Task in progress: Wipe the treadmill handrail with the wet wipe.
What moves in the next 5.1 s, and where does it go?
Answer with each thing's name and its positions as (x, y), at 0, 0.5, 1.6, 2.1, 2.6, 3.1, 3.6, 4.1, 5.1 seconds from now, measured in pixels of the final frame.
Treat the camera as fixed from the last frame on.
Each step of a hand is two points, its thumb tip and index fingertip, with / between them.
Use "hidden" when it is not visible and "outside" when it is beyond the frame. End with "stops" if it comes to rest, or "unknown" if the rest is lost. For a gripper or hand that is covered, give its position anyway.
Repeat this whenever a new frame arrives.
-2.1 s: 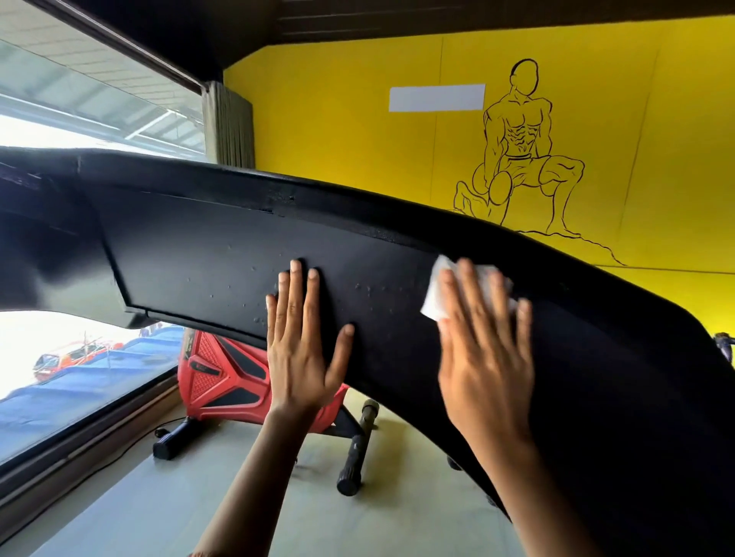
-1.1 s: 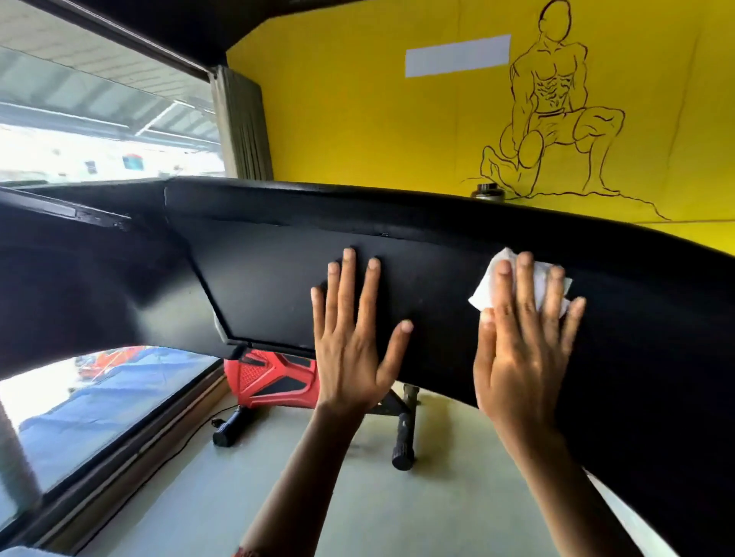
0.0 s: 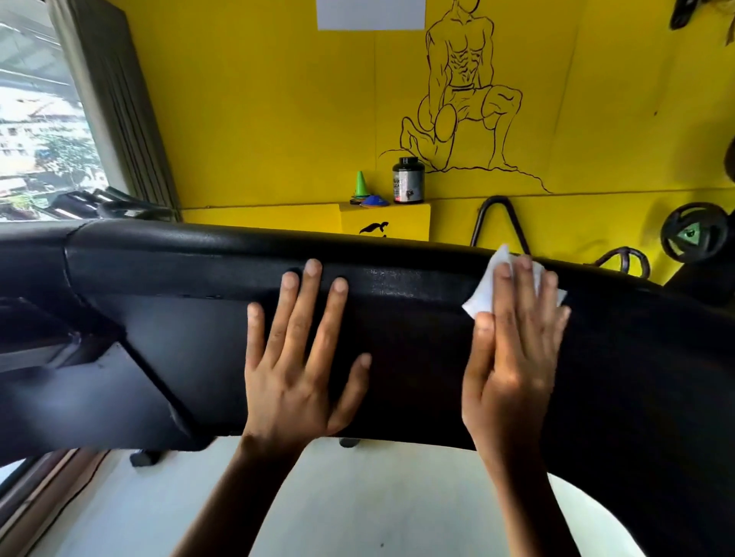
white wet wipe: (511, 287) (535, 293) (164, 261) (144, 298) (227, 390) (327, 400) (307, 359) (231, 353) (387, 354)
left hand: (360, 341)/(332, 277) (361, 335)/(331, 275) (137, 357)/(61, 294) (109, 370)/(29, 306) (174, 405)/(115, 350) (187, 415)/(133, 361) (189, 420)/(138, 367) (190, 415)/(140, 360) (321, 393)/(294, 337)
right hand: (488, 315)/(509, 272) (511, 319)/(535, 274) (184, 299)/(144, 245) (170, 334)/(118, 289) (238, 411)/(211, 365) (318, 431)/(307, 384) (274, 399)/(275, 350) (222, 380)/(209, 332) (372, 380)/(375, 333)

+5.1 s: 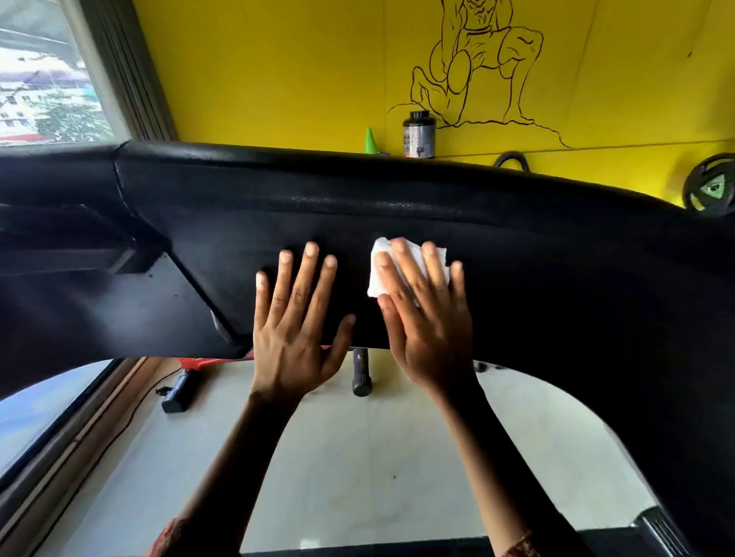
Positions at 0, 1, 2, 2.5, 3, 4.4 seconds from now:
white wet wipe: (407, 268) (526, 290) (432, 309) (419, 304) (382, 255) (202, 335)
left hand: (346, 306)/(321, 252) (467, 310)/(471, 266) (400, 318)/(387, 267) (318, 326)/(280, 275) (287, 322)/(248, 272) (164, 349)/(117, 311)
right hand: (393, 292)/(395, 249) (508, 309)/(522, 268) (415, 329)/(425, 285) (402, 317)/(417, 279) (364, 281)/(376, 237) (202, 357)/(174, 319)

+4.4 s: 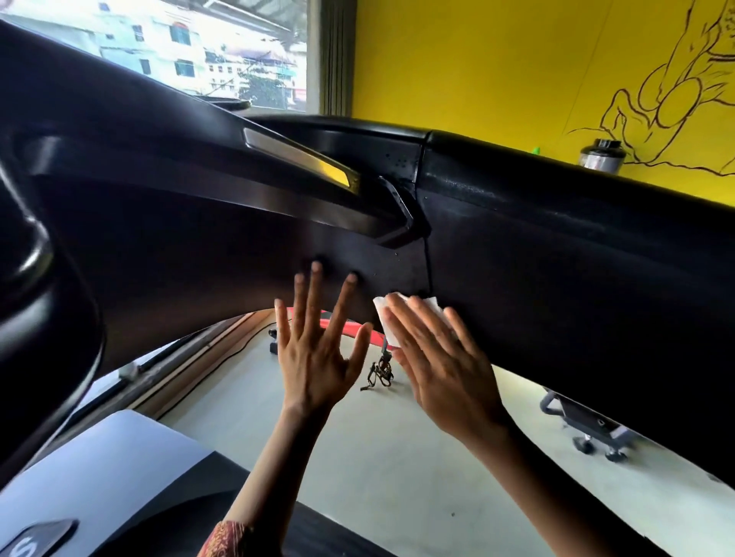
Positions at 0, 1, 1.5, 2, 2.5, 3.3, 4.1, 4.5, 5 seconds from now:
white wet wipe: (408, 319) (444, 249) (452, 260) (419, 212) (446, 204) (477, 229) (616, 367) (695, 330) (548, 302)
left hand: (365, 318)/(344, 272) (407, 310)/(394, 256) (417, 312)/(423, 255) (360, 231)/(346, 165) (376, 229)/(348, 166) (431, 282)/(417, 217) (536, 353)/(531, 289) (531, 353)/(538, 294) (420, 323)/(398, 265)
right hand: (399, 338)/(392, 296) (425, 277)/(436, 225) (477, 283)/(452, 239) (426, 249)/(414, 189) (479, 224)/(462, 161) (463, 263)/(459, 204) (605, 386)/(634, 340) (654, 352)/(698, 311) (505, 324)/(536, 277)

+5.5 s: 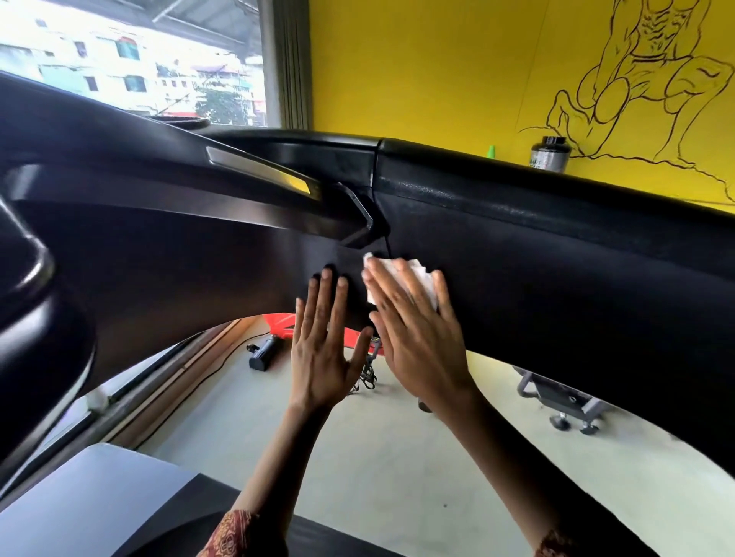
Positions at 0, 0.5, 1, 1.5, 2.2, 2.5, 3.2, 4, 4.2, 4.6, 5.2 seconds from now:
white wet wipe: (399, 283) (494, 325) (649, 323) (667, 335) (623, 310) outside outside (647, 193) (550, 178) (524, 172) (152, 112)
left hand: (366, 322)/(339, 272) (410, 330)/(395, 277) (497, 311)/(492, 257) (571, 319)/(573, 261) (577, 329)/(585, 273) (627, 298)/(642, 233) (658, 264)/(658, 202) (537, 197)/(509, 161) (517, 189)/(486, 163) (502, 188)/(459, 167) outside
right hand: (372, 304)/(368, 260) (471, 343)/(470, 302) (586, 337)/(615, 298) (641, 356)/(662, 313) (612, 331)/(629, 287) outside outside (627, 185)/(606, 176) (553, 187)/(543, 166) (518, 179)/(500, 163) (36, 60)/(42, 114)

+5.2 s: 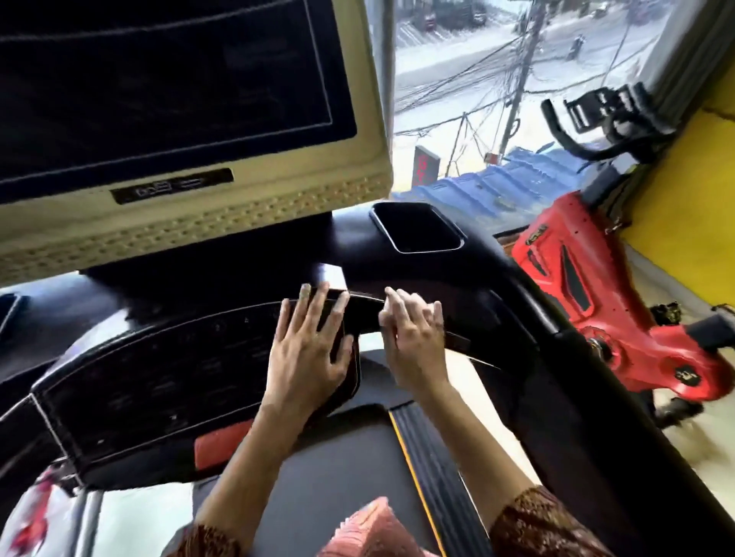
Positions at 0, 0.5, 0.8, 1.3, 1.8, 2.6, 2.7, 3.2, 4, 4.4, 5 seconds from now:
white wet wipe: (409, 308) (392, 304) (410, 309) (435, 325) (452, 341) (425, 325) (394, 315) (478, 346) (230, 345) outside outside
left hand: (347, 335)/(339, 294) (346, 332)/(338, 291) (346, 330)/(341, 292) (375, 329)/(366, 292) (379, 330)/(366, 293) (350, 332)/(345, 294) (350, 332)/(345, 293) (350, 333)/(344, 292) (174, 404)/(158, 378) outside outside
right hand: (378, 307)/(381, 289) (381, 304)/(383, 288) (406, 317)/(407, 300) (422, 339)/(428, 309) (470, 368)/(457, 326) (417, 338)/(410, 303) (391, 333)/(377, 297) (488, 365)/(484, 329) (228, 358)/(218, 329) outside outside

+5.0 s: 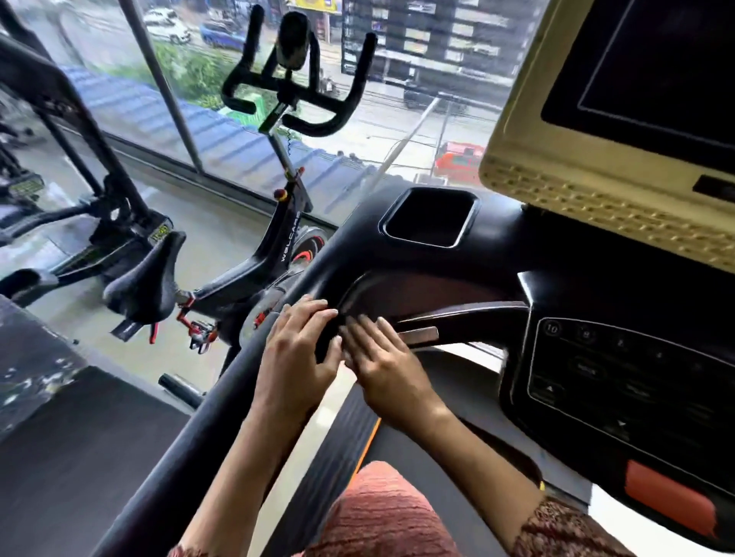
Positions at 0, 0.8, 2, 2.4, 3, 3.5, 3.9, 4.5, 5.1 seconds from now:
white wet wipe: (357, 342) (453, 327) (471, 318) (457, 325) (473, 323) (418, 318) (331, 306) (349, 287) (363, 333)
left hand: (336, 335)/(334, 313) (339, 343)/(335, 318) (342, 341)/(334, 320) (342, 342)/(334, 321) (339, 346)/(333, 318) (309, 358)/(313, 316) (300, 338)/(301, 307) (302, 332)/(306, 302) (307, 339)/(314, 311)
right hand: (367, 357)/(359, 328) (468, 343)/(458, 301) (443, 319)/(441, 305) (461, 356)/(453, 310) (468, 349)/(456, 307) (422, 337)/(414, 306) (329, 323)/(342, 292) (339, 303)/(361, 282) (363, 355)/(359, 330)

